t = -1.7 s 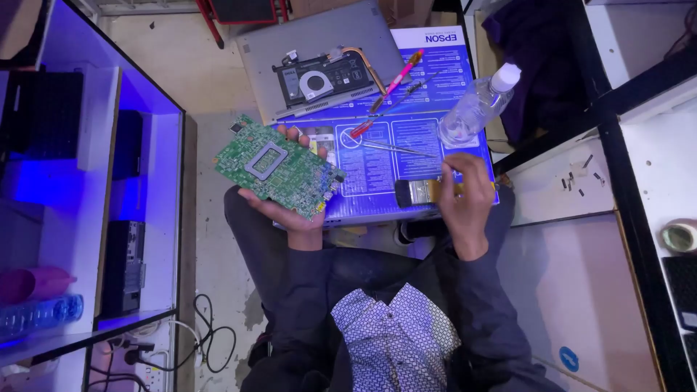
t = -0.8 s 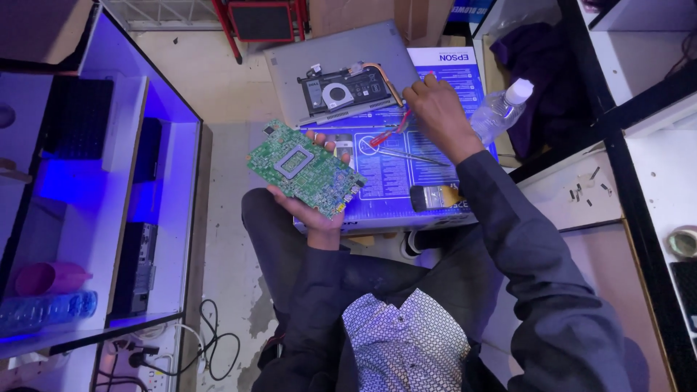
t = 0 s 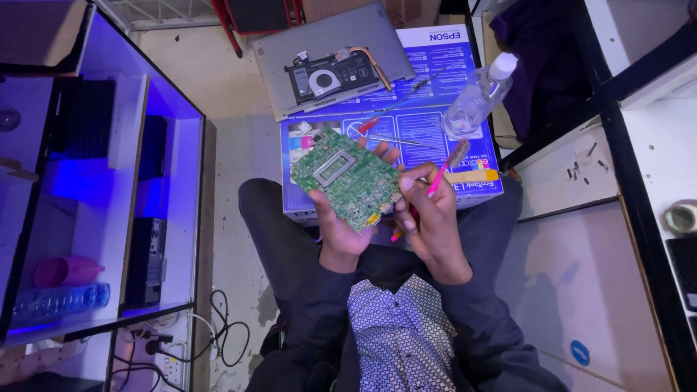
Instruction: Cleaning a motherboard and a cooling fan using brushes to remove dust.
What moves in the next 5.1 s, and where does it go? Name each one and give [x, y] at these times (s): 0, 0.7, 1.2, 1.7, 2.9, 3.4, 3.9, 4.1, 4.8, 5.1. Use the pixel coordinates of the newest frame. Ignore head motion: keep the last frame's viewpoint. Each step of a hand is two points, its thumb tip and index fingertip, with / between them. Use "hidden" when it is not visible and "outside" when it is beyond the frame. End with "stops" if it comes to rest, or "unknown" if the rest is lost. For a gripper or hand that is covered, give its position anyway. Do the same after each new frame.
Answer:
green laptop motherboard: [347, 179] [364, 182] [348, 182] [347, 184] [345, 182] [340, 184] [339, 180] [342, 179] [346, 184] [343, 186]
pink toothbrush: [431, 191] [456, 225] [423, 231] [410, 232] [409, 228] [406, 229] [402, 224] [402, 225] [429, 228] [411, 245]
left hand: [306, 196]/[363, 141] [342, 198]/[395, 161] [338, 212]/[377, 150] [357, 221]/[370, 151] [367, 216]/[368, 149] [363, 219]/[362, 151] [354, 214]/[360, 151] [354, 211]/[366, 150] [327, 223]/[369, 156] [335, 228]/[367, 157]
right hand: [405, 181]/[404, 179] [474, 221]/[434, 194] [422, 242]/[417, 216] [409, 247]/[410, 231] [402, 243]/[405, 229] [399, 243]/[403, 229] [399, 236]/[401, 221] [399, 238]/[400, 224] [420, 241]/[422, 223] [411, 255]/[411, 240]

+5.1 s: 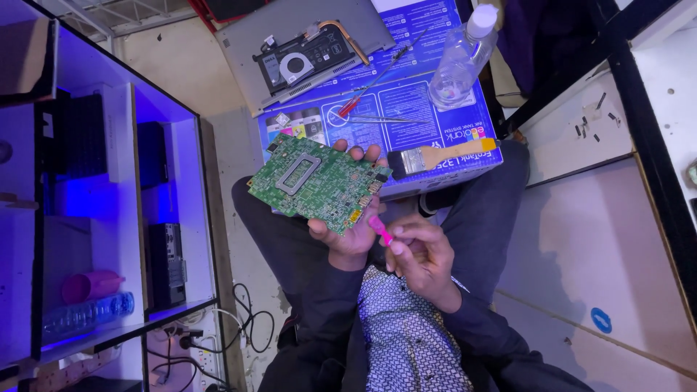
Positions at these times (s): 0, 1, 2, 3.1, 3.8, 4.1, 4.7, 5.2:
green laptop motherboard: [316, 182] [325, 175] [331, 175] [332, 177] [326, 181] stops
pink toothbrush: [389, 238] [385, 226] [395, 194] [390, 201] [389, 199] [389, 197] [394, 201] [397, 201]
left hand: [310, 229]/[340, 145] [316, 213]/[349, 141] [320, 204]/[356, 141] [331, 203]/[352, 144] [341, 207]/[341, 144] [345, 203]/[336, 145] [344, 204]/[339, 144] [349, 207]/[335, 146]
right hand: [398, 244]/[397, 229] [377, 230]/[382, 221] [397, 193]/[399, 184] [392, 195]/[393, 190] [390, 208]/[390, 189] [386, 205]/[389, 190] [395, 212]/[397, 194] [397, 209]/[400, 191]

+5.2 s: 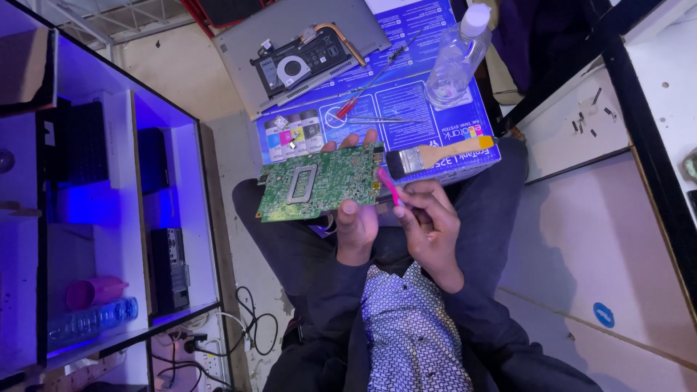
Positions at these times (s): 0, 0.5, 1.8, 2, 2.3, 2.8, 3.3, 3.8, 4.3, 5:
green laptop motherboard: [321, 183] [315, 182] [292, 186] [290, 186] [289, 185] [288, 187] [300, 184] stops
pink toothbrush: [395, 198] [393, 196] [390, 199] [384, 198] [377, 206] [353, 227] [375, 202] [370, 209] [381, 197] [400, 191]
left hand: [348, 206]/[333, 146] [343, 207]/[331, 145] [303, 217]/[310, 146] [290, 219]/[309, 146] [283, 221]/[309, 146] [292, 220]/[308, 146] [293, 219]/[322, 148] [304, 223]/[326, 150] [317, 218]/[325, 149] [298, 218]/[327, 149]
right hand: [396, 207]/[399, 189] [395, 206]/[396, 191] [391, 214]/[389, 193] [387, 214]/[380, 192] [383, 221]/[377, 201] [354, 238]/[351, 219] [380, 220]/[379, 202] [370, 226]/[371, 210] [382, 209]/[384, 197] [400, 206]/[404, 189]

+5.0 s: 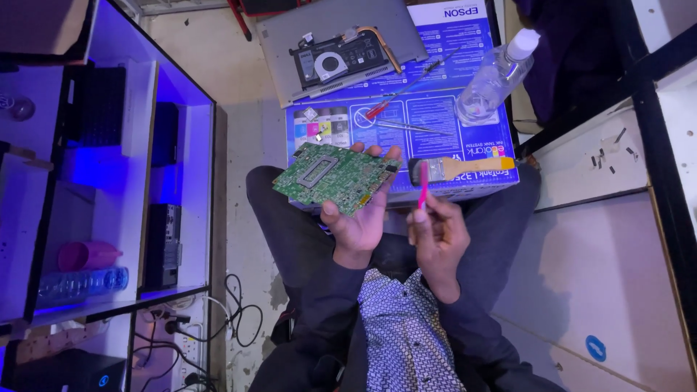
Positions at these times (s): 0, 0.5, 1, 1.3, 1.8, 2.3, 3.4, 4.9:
pink toothbrush: [423, 197] [397, 203] [416, 199] [402, 201] [403, 198] [408, 200] [403, 199] [419, 195]
left hand: [325, 207]/[359, 146] [332, 213]/[356, 148] [337, 216]/[353, 150] [338, 211]/[353, 148] [335, 204]/[358, 149] [334, 208]/[363, 148] [339, 211]/[362, 149] [348, 218]/[364, 149]
right hand: [420, 212]/[426, 196] [397, 220]/[400, 204] [416, 215]/[418, 199] [404, 216]/[406, 200] [406, 211]/[407, 197] [409, 213]/[413, 199] [404, 214]/[403, 200] [419, 203]/[422, 190]

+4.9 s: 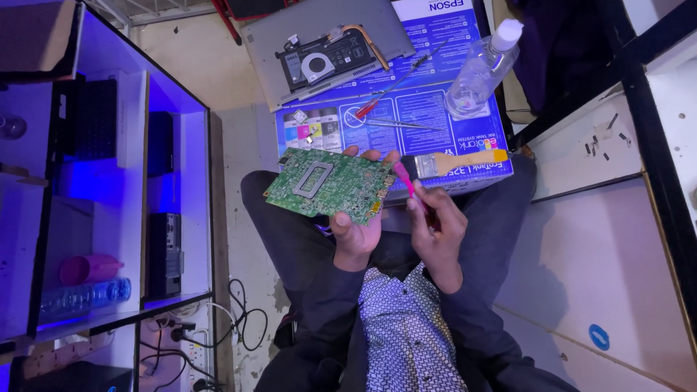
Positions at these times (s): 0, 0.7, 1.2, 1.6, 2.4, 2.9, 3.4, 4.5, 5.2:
green laptop motherboard: [330, 185] [333, 183] [324, 183] [322, 184] [297, 178] [304, 158] [304, 156] [313, 148] [321, 145]
pink toothbrush: [412, 192] [400, 203] [403, 206] [386, 220] [222, 352] hidden hidden hidden hidden
wooden-handled paintbrush: [452, 162] [452, 162] [452, 162] [452, 162] [452, 162] [452, 162] [452, 162] [457, 186] [441, 183]
left hand: [339, 219]/[354, 149] [339, 216]/[356, 147] [332, 218]/[348, 146] [332, 214]/[345, 149] [304, 210]/[307, 145] [260, 211]/[259, 141] [302, 200]/[328, 124] [314, 190]/[327, 110] [335, 194]/[334, 107]
right hand: [411, 199]/[414, 187] [400, 217]/[402, 201] [402, 225]/[399, 209] [381, 232]/[383, 218] [263, 351]/[241, 347] outside outside [467, 203]/[483, 189] [450, 201]/[465, 193]

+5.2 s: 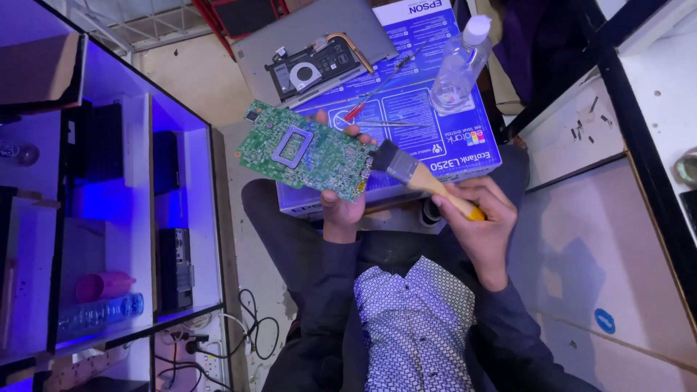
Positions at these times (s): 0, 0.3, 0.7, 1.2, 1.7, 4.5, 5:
green laptop motherboard: [306, 152] [304, 158] [306, 154] [334, 165] [360, 171] outside hidden
wooden-handled paintbrush: [426, 180] [413, 196] [416, 196] [483, 175] [502, 190] [464, 149] [442, 140]
left hand: [322, 198]/[318, 115] [314, 197]/[314, 120] [319, 193]/[318, 119] [379, 210]/[322, 136] [349, 209]/[323, 154] outside [69, 253]/[103, 194]
right hand: [435, 197]/[449, 188] [423, 211]/[438, 200] [426, 211]/[439, 203] [505, 203]/[505, 188] [531, 224]/[532, 204] [489, 156]/[490, 148] [475, 147]/[467, 141]

